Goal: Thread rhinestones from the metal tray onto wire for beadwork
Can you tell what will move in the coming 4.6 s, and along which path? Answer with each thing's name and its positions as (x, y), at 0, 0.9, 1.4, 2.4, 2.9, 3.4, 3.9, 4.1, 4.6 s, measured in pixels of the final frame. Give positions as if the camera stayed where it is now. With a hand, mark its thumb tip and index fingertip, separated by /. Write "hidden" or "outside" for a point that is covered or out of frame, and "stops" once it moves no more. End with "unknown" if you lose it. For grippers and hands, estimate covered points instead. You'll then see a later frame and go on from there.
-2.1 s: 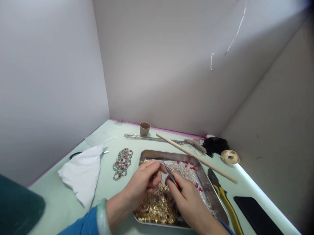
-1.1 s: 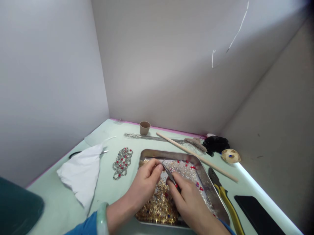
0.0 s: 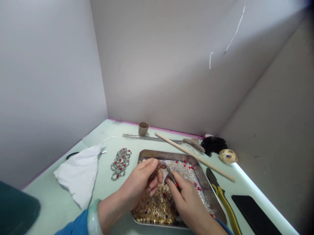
left hand: (159, 160)/(161, 172) (161, 168)/(164, 173) (161, 168)/(165, 172) (163, 168)/(165, 176) (163, 169)/(164, 177) (161, 166)/(163, 177) (163, 169)/(162, 179) (163, 168)/(163, 181) (163, 169)/(165, 178)

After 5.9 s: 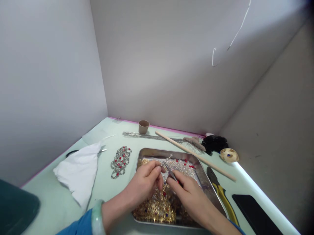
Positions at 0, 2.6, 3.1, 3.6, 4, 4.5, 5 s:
small black-handled pliers: (172, 176) (177, 194) stops
thin wire threaded with rhinestones: (166, 161) (166, 157) (168, 157) (170, 158) (169, 167) (163, 176) (164, 172)
left hand: (162, 167)/(164, 173) (161, 167)/(164, 168) (161, 168)/(164, 169) (163, 168)/(165, 171) (164, 169)/(167, 171) (164, 167)/(163, 173) (176, 187)/(176, 193)

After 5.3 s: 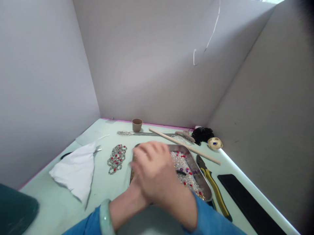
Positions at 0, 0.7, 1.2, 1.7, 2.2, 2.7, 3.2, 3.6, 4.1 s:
small black-handled pliers: (180, 172) (177, 155) (175, 142) (163, 158) stops
thin wire threaded with rhinestones: (158, 159) (159, 155) (158, 153) (152, 151) stops
left hand: (160, 159)/(169, 169) (155, 156)/(159, 154) (155, 154)/(156, 157) (154, 151)/(152, 159) (155, 153)/(152, 162) (155, 153)/(154, 161) (153, 153)/(154, 160) (152, 151)/(154, 160) (151, 150)/(156, 158)
right hand: (132, 161)/(136, 155) (170, 166)/(170, 170) (177, 142)/(166, 142) (165, 161)/(164, 165) (164, 162)/(167, 169) (162, 163)/(166, 171) (161, 162)/(165, 171) (161, 163)/(166, 170) (163, 161)/(167, 169)

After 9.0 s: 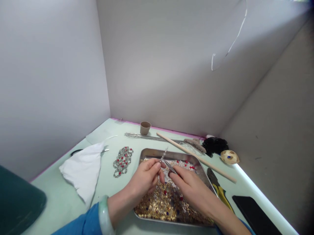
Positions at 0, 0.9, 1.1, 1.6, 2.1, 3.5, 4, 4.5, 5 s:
thin wire threaded with rhinestones: (164, 154) (168, 155) (168, 155) (166, 155) (168, 156) (161, 160) stops
left hand: (163, 163)/(165, 168) (160, 160)/(164, 167) (162, 164)/(164, 167) (162, 170)/(163, 167) (158, 159)/(162, 166) (164, 164)/(164, 170) (161, 163)/(162, 170) (161, 161)/(161, 168) (160, 159)/(160, 168)
right hand: (172, 172)/(173, 181) (171, 171)/(175, 183) (171, 171)/(175, 182) (169, 172)/(172, 183) (169, 170)/(170, 179) (168, 173)/(173, 183) (167, 174)/(171, 186) stops

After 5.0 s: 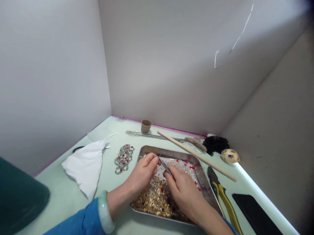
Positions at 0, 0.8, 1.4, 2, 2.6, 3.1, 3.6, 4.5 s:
left hand: (160, 156)/(160, 165) (158, 155)/(158, 168) (160, 158)/(160, 167) (162, 159)/(162, 168) (146, 161)/(146, 157) (90, 183)/(84, 188) (82, 171)/(84, 166) (90, 152)/(90, 143)

